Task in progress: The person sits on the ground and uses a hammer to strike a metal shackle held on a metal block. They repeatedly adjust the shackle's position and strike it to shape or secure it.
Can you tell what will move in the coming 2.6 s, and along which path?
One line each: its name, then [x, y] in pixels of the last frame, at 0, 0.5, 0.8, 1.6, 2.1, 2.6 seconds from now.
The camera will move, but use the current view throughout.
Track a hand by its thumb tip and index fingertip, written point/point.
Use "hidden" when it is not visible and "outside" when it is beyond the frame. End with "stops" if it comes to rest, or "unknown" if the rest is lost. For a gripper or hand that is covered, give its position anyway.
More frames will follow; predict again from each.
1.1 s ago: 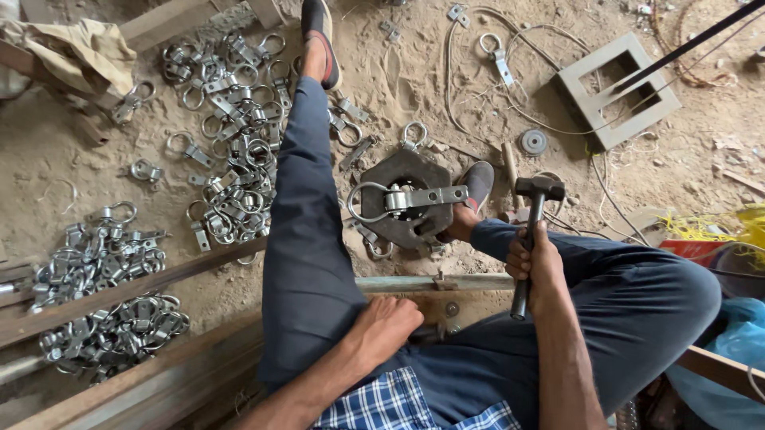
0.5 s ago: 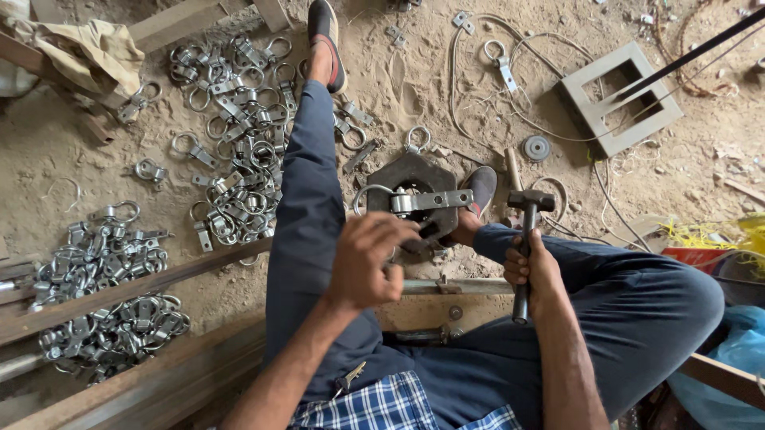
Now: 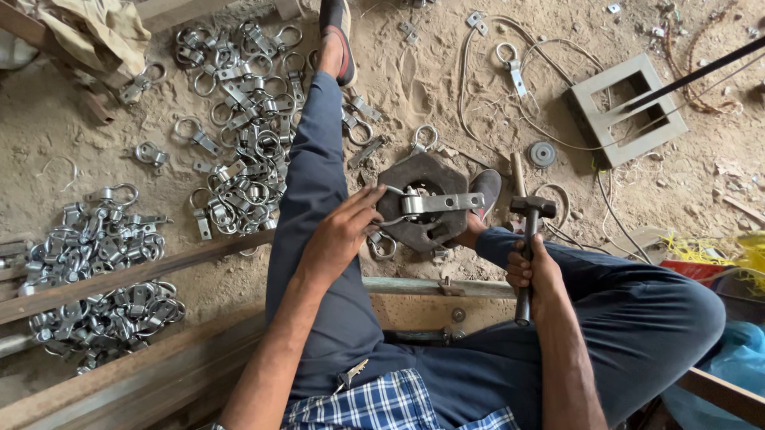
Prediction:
dark steel punch: [416, 338] [416, 338] [416, 338] [416, 338] [416, 338] [492, 263]
left hand: [380, 227]/[382, 217] [381, 210]/[381, 195] [379, 190]/[377, 182] [426, 318]/[425, 301] [402, 333]/[399, 330] [478, 278]/[481, 261]
right hand: [537, 232]/[520, 247] [538, 232]/[521, 246] [535, 232]/[520, 245] [543, 231]/[525, 243] [542, 234]/[526, 247] [515, 257]/[507, 259]

